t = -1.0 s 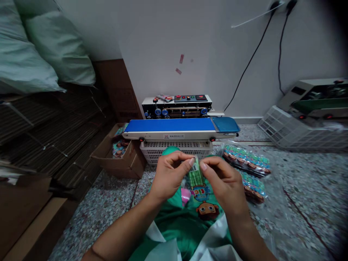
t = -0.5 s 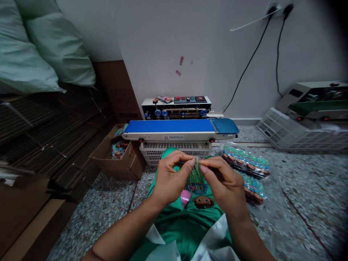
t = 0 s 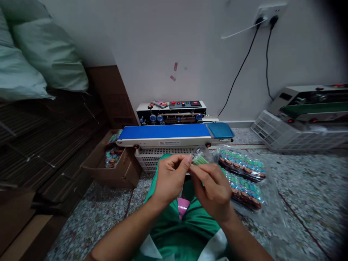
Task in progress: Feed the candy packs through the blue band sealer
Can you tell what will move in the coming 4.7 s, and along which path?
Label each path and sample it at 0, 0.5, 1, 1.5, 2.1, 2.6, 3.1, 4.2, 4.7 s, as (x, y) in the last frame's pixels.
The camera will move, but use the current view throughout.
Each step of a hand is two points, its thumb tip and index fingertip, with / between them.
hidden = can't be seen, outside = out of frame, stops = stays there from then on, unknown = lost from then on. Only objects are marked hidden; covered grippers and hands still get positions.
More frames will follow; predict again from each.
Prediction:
green monkey candy pack: (202, 162) (203, 151) (201, 133) (200, 130) (202, 123) (207, 122) (188, 119) (136, 127) (160, 130)
left hand: (193, 157)/(195, 163) (196, 138)/(196, 140) (196, 127)/(196, 128) (198, 126)/(198, 125) (194, 123)/(191, 121) (203, 132)/(201, 135) (189, 126)/(189, 128) (139, 127)/(136, 128) (159, 126)/(160, 130)
right hand: (195, 175)/(192, 166) (206, 149)/(203, 150) (205, 138)/(203, 136) (204, 135)/(203, 135) (206, 126)/(204, 128) (211, 120)/(210, 124) (205, 116)/(205, 116) (194, 131)/(194, 130) (172, 121)/(170, 122)

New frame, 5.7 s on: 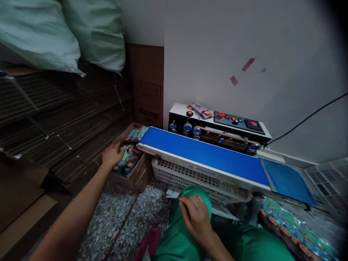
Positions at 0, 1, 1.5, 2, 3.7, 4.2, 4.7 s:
left hand: (126, 146)/(120, 142) (132, 140)/(130, 138) (133, 162)/(135, 158) unknown
right hand: (183, 205)/(178, 200) (178, 200)/(172, 197) unknown

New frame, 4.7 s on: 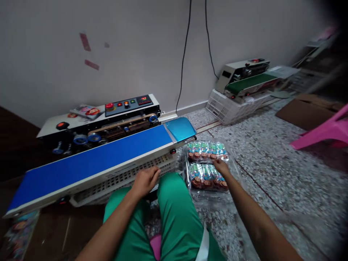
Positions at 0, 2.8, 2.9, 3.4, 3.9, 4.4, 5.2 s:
stack of monkey candy packs: hidden (218, 159) (219, 155) (199, 115) (185, 116) (182, 122) (142, 134)
left hand: (159, 173)/(160, 174) (180, 160)/(181, 162) (194, 156)/(191, 150) (193, 119)/(192, 118) (185, 123)/(181, 116) (184, 125)/(183, 120) (146, 135)/(146, 131)
right hand: (214, 159)/(215, 160) (219, 153)/(219, 154) (219, 153)/(218, 153) (191, 125)/(191, 119) (184, 124)/(187, 114) (180, 127)/(181, 120) (154, 125)/(152, 125)

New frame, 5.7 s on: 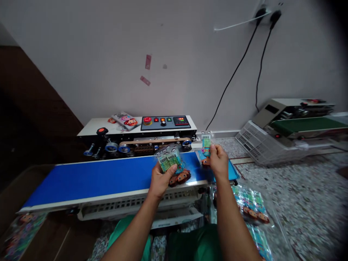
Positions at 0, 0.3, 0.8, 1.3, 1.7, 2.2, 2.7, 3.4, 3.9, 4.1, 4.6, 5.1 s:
stack of monkey candy packs: (173, 165) (175, 166) (173, 164) (178, 165) (132, 181) outside outside outside outside outside (18, 227) (116, 210)
green monkey candy pack: (198, 155) (199, 155) (168, 160) (127, 166) (127, 166) (26, 188) hidden hidden hidden hidden hidden hidden
green monkey candy pack: hidden hidden hidden hidden hidden hidden hidden hidden hidden (41, 185) (47, 188) (122, 167)
left hand: (176, 166)/(173, 159) (177, 166)/(174, 160) (178, 166)/(175, 159) (181, 167)/(178, 159) (132, 191)/(132, 181) outside outside outside (50, 184)/(50, 185) (22, 187)/(30, 187) (2, 221)/(18, 209) (121, 237)/(121, 188)

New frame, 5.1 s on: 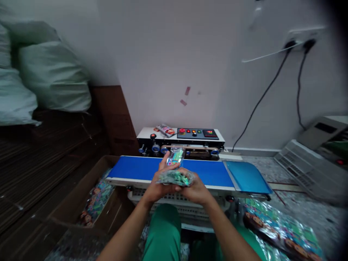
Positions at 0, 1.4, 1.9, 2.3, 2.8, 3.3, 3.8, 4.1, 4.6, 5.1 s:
stack of monkey candy packs: (176, 178) (204, 159) (206, 165) (210, 167) (206, 166) (204, 165) (204, 165) (206, 167) (203, 163) (203, 164)
green monkey candy pack: (176, 157) (216, 151) (235, 161) (228, 162) (205, 161) (178, 160) (178, 160) (178, 160) hidden hidden
green monkey candy pack: hidden hidden hidden hidden hidden (218, 157) (233, 161) (229, 163) (203, 160) (175, 157)
left hand: (180, 191)/(178, 167) (209, 162)/(205, 156) (210, 167)/(206, 161) (214, 168)/(210, 166) (210, 166)/(208, 163) (209, 165)/(206, 161) (210, 166)/(207, 163) (211, 167)/(208, 164) (208, 164)/(204, 160) (208, 163)/(204, 158)
right hand: (174, 187)/(172, 178) (221, 153)/(219, 148) (240, 157)/(237, 160) (234, 159)/(234, 162) (220, 159)/(212, 157) (224, 156)/(220, 153) (238, 158)/(233, 160) (234, 159)/(233, 163) (211, 161)/(205, 162) (214, 158)/(208, 154)

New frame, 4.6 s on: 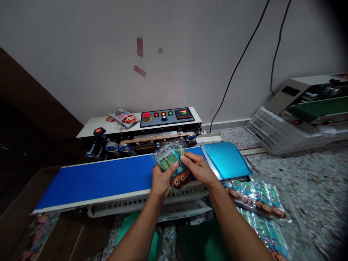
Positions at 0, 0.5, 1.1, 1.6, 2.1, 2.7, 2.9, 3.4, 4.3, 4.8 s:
green monkey candy pack: (174, 157) (129, 165) (129, 165) hidden hidden hidden hidden hidden hidden hidden
green monkey candy pack: hidden hidden (196, 151) (206, 153) (174, 159) (124, 167) (124, 167) (124, 167) hidden hidden
green monkey candy pack: hidden hidden hidden hidden hidden (207, 153) (199, 154) (165, 160) (73, 178) hidden
left hand: (178, 164)/(175, 156) (178, 163)/(174, 155) (174, 160)/(169, 155) (173, 161)/(168, 154) (177, 163)/(173, 155) (178, 163)/(175, 159) (178, 164)/(174, 159) (178, 163)/(174, 157) (176, 162)/(172, 157) (179, 164)/(177, 160)
right hand: (183, 159)/(176, 159) (186, 152)/(180, 147) (205, 148)/(197, 144) (211, 143)/(210, 143) (185, 152)/(182, 149) (211, 142)/(211, 141) (201, 142)/(202, 140) (181, 154)/(177, 154) (199, 148)/(196, 149) (200, 142)/(199, 145)

